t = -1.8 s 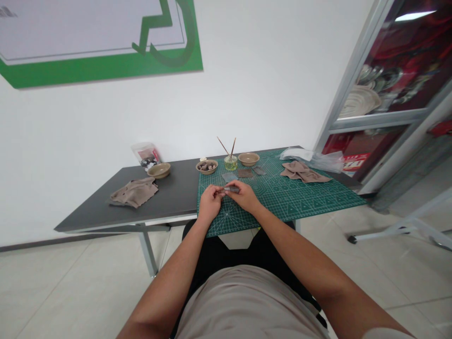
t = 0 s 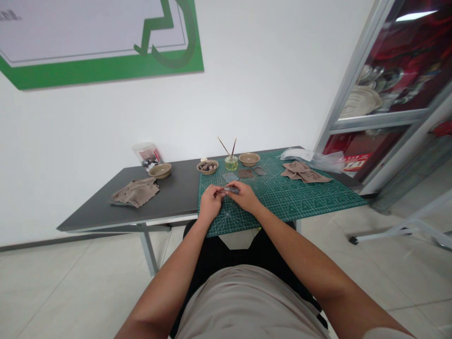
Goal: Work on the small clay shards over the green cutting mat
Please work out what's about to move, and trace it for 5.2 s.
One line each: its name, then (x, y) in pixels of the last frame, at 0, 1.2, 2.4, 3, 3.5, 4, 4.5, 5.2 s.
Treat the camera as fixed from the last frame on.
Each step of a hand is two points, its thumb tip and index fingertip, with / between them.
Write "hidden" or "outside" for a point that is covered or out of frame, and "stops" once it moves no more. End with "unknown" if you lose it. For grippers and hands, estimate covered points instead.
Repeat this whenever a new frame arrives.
small brown clay shard: (222, 193) (222, 190) (221, 191) (221, 191) (221, 192) (220, 191) (218, 190) (214, 187)
left hand: (223, 193)/(225, 192) (225, 194)/(226, 190) (225, 195)/(223, 191) (225, 195)/(224, 191) (225, 194)/(223, 191) (224, 193)/(223, 193) (223, 191)/(222, 190) (218, 187)/(214, 182)
right hand: (227, 192)/(225, 189) (229, 189)/(230, 187) (228, 192)/(225, 188) (227, 192)/(225, 188) (230, 187)/(228, 185) (228, 190)/(223, 188) (229, 192)/(221, 185) (232, 188)/(231, 178)

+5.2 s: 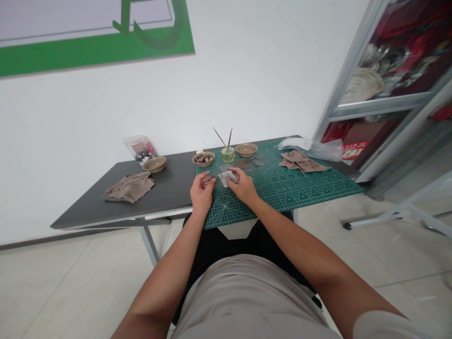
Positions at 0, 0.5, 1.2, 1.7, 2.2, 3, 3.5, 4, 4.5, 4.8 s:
small grey sandpaper piece: (227, 178) (222, 186) stops
left hand: (215, 180)/(210, 174) (216, 180)/(211, 176) (215, 185)/(219, 176) (222, 191)/(222, 187) stops
right hand: (228, 180)/(228, 170) (220, 183)/(221, 173) (224, 181)/(226, 179) (225, 189)/(224, 188) (224, 191)/(220, 188) (225, 181)/(223, 178) (227, 181)/(222, 176) (223, 186)/(224, 181) (222, 188)/(226, 183) (220, 188)/(222, 185)

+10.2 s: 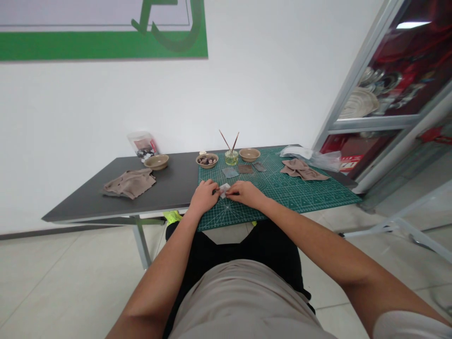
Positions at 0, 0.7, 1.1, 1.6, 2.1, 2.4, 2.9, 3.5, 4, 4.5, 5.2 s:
small grey sandpaper piece: (225, 189) (225, 190) (225, 191) (222, 192) (222, 190) (225, 191) (222, 192) (227, 177) (227, 179) (230, 177) (227, 181)
small brown clay shard: hidden hidden hidden hidden hidden hidden (207, 179) (209, 177) (213, 181) stops
left hand: (221, 191)/(219, 195) (218, 191)/(219, 194) (219, 191)/(218, 194) (218, 191)/(218, 194) (222, 194)/(224, 189) (223, 193)/(223, 190) (211, 180)/(209, 179) (215, 179)/(212, 176) (219, 183)/(215, 181) stops
right hand: (229, 198)/(226, 197) (230, 192)/(228, 192) (227, 190)/(225, 190) (222, 193)/(221, 195) (225, 192)/(224, 192) (226, 193)/(225, 183) (225, 196)/(224, 188) (227, 177)/(229, 174) (228, 179)/(227, 177) (228, 179)/(229, 179) (221, 184)/(226, 180)

